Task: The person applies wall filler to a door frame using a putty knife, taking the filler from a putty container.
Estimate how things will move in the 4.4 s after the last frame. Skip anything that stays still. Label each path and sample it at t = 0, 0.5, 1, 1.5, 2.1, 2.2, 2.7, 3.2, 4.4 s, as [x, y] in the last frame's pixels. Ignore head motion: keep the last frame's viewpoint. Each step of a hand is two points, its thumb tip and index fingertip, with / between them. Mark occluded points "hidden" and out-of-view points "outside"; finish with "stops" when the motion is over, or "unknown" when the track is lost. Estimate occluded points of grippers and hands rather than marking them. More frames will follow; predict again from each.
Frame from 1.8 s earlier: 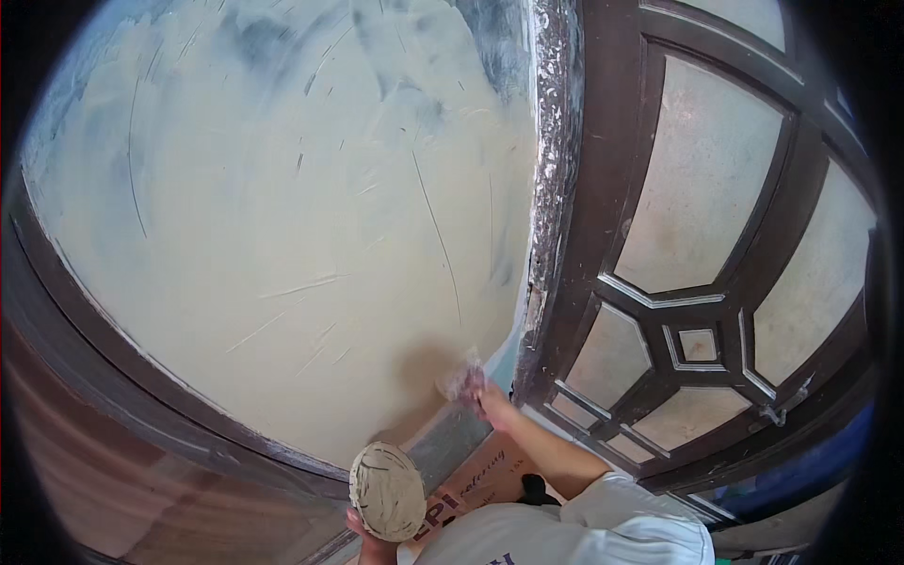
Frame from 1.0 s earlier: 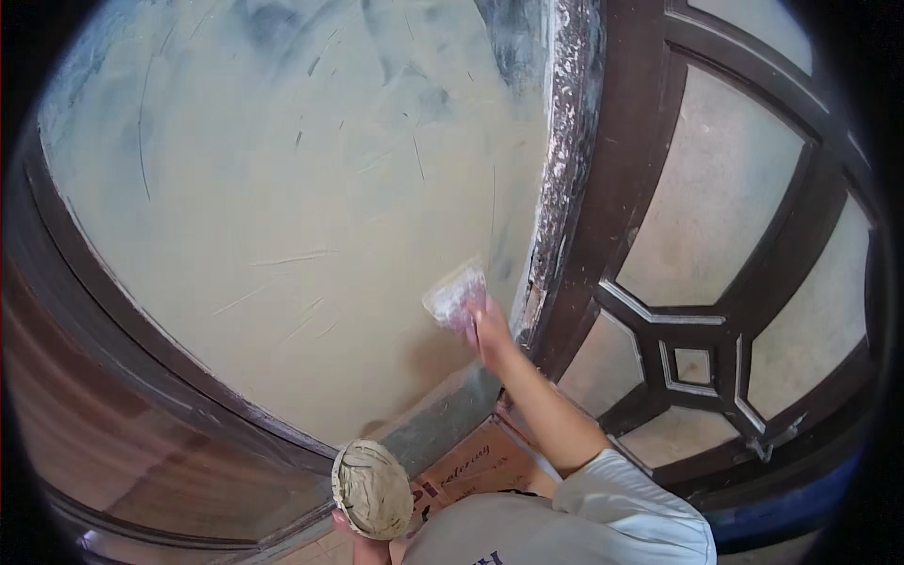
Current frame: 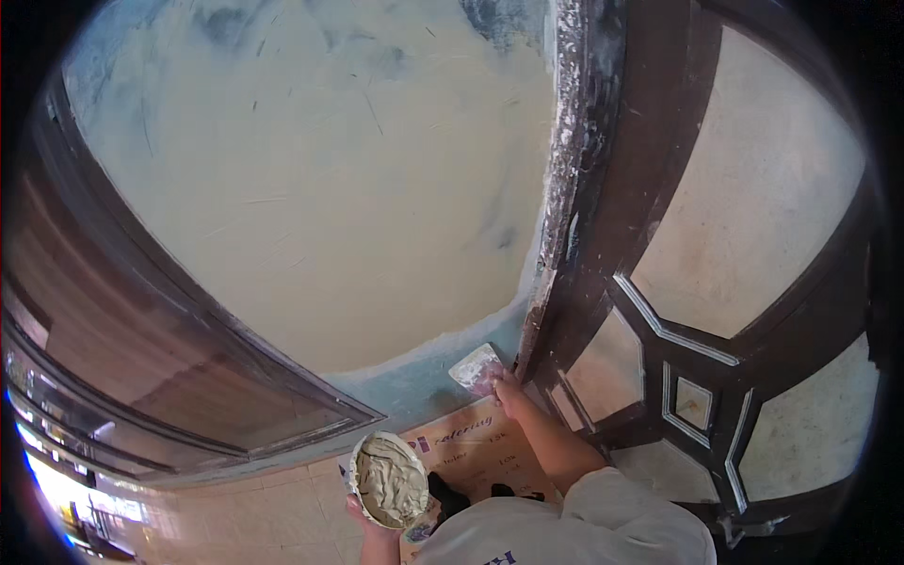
red putty knife: [479, 371] [401, 353] [341, 267] [282, 278] [368, 406] [360, 394] [448, 341] [445, 313] [494, 314]
round putty container: [390, 482] [370, 481] [289, 497] [269, 478] [258, 486] [264, 483] [283, 472] [312, 450] [379, 435]
left hand: [344, 497]/[378, 446] [324, 502]/[357, 447] [255, 512]/[282, 460] [232, 488]/[269, 446] [224, 495]/[255, 459] [227, 491]/[259, 457] [247, 480]/[286, 443] [272, 464]/[309, 419] [336, 442]/[368, 403]
right hand: [488, 375]/[485, 367] [414, 355]/[406, 344] [350, 274]/[348, 269] [297, 298]/[295, 288] [380, 409]/[378, 401] [370, 401]/[371, 393] [457, 346]/[469, 341] [456, 315]/[465, 314] [509, 308]/[512, 311]

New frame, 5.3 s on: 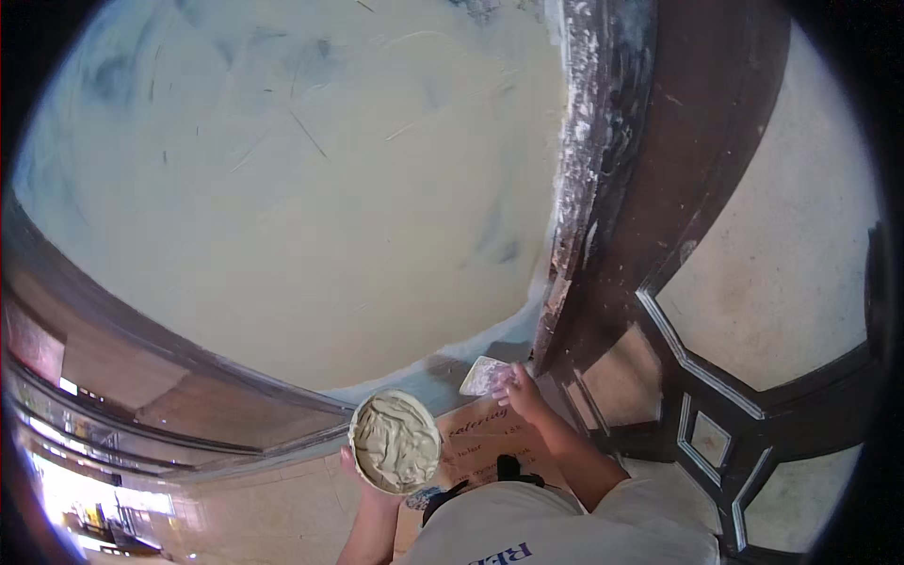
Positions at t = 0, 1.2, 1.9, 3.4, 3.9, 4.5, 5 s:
red putty knife: [487, 377] [342, 419] [409, 380] outside outside hidden [285, 24]
round putty container: [394, 442] [303, 467] [317, 461] [358, 420] [386, 403] [377, 410] [356, 423]
left hand: [337, 449]/[381, 405] [277, 504]/[296, 439] [284, 459]/[303, 430] [302, 440]/[331, 405] [330, 417]/[364, 387] [341, 444]/[344, 392] [303, 448]/[331, 399]
right hand: [502, 377]/[503, 371] [371, 451]/[354, 449] [437, 375]/[432, 368] outside outside unknown

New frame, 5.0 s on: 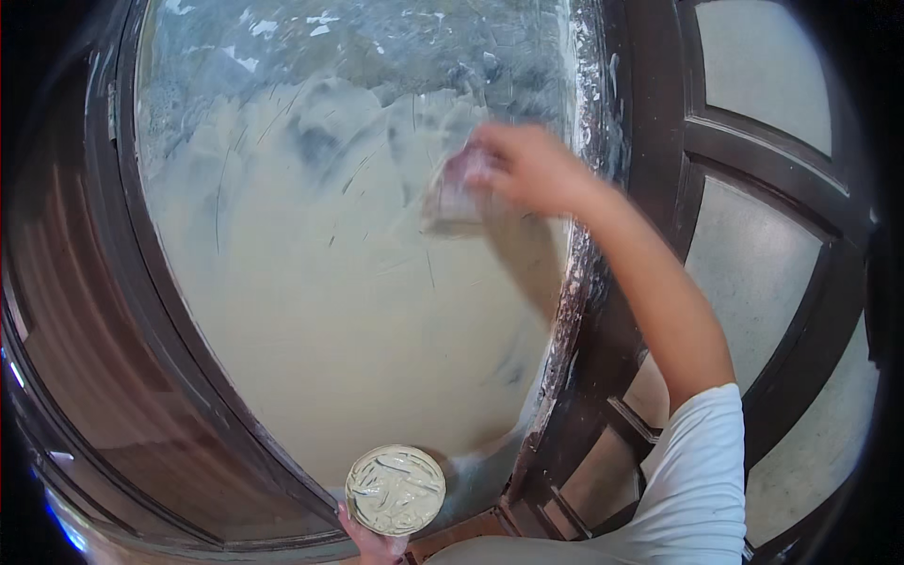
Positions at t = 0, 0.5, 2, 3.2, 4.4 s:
red putty knife: [460, 194] [426, 260] [299, 374] [323, 337] [286, 134]
round putty container: [394, 490] [379, 498] [323, 509] [307, 506] hidden
left hand: [341, 505]/[370, 470] [322, 509]/[353, 478] [275, 514]/[306, 490] [261, 507]/[294, 486] unknown
right hand: [484, 181]/[489, 158] [444, 228]/[453, 204] [310, 373]/[301, 359] [350, 336]/[338, 316] [300, 126]/[303, 93]

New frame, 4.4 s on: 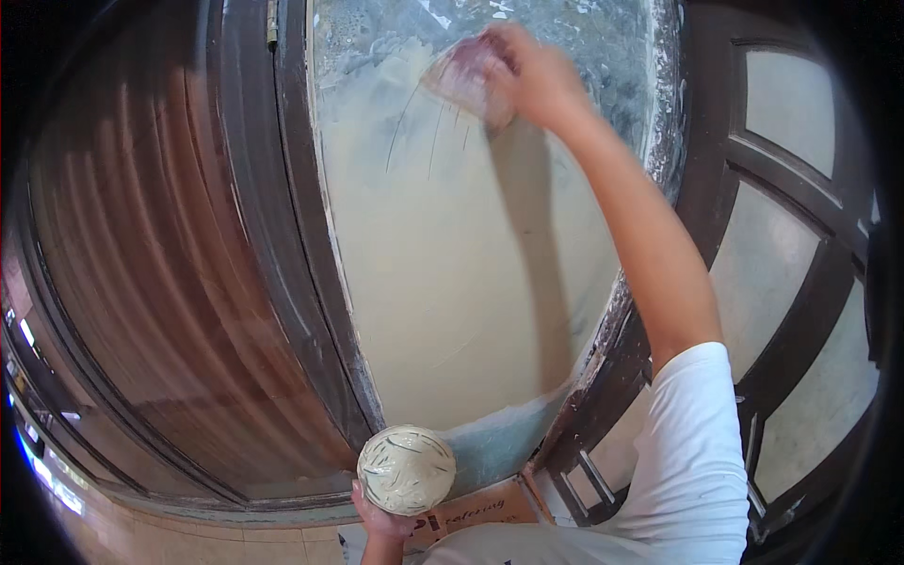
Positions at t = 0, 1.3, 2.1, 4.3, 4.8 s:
red putty knife: [469, 76] [559, 240] [562, 340] [496, 397] [506, 232]
right hand: [493, 74]/[494, 49] [577, 242]/[579, 236] [568, 343]/[570, 340] [507, 393]/[508, 391] [524, 231]/[531, 222]

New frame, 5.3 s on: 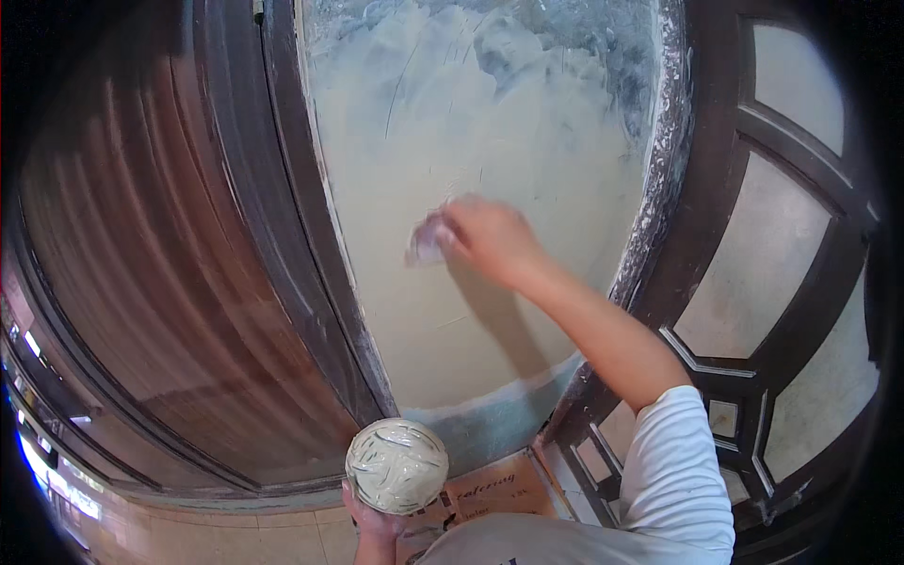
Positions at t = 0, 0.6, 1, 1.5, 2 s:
red putty knife: [429, 240] outside outside [533, 341] [582, 323]
round putty container: [397, 466] [401, 459] [404, 462] [433, 420] [521, 372]
left hand: [357, 481]/[376, 443] [344, 477]/[376, 442] [346, 480]/[378, 443] [385, 435]/[409, 404] [503, 394]/[497, 368]
right hand: [457, 224]/[463, 210] outside outside [543, 344]/[547, 336] [592, 361]/[588, 345]

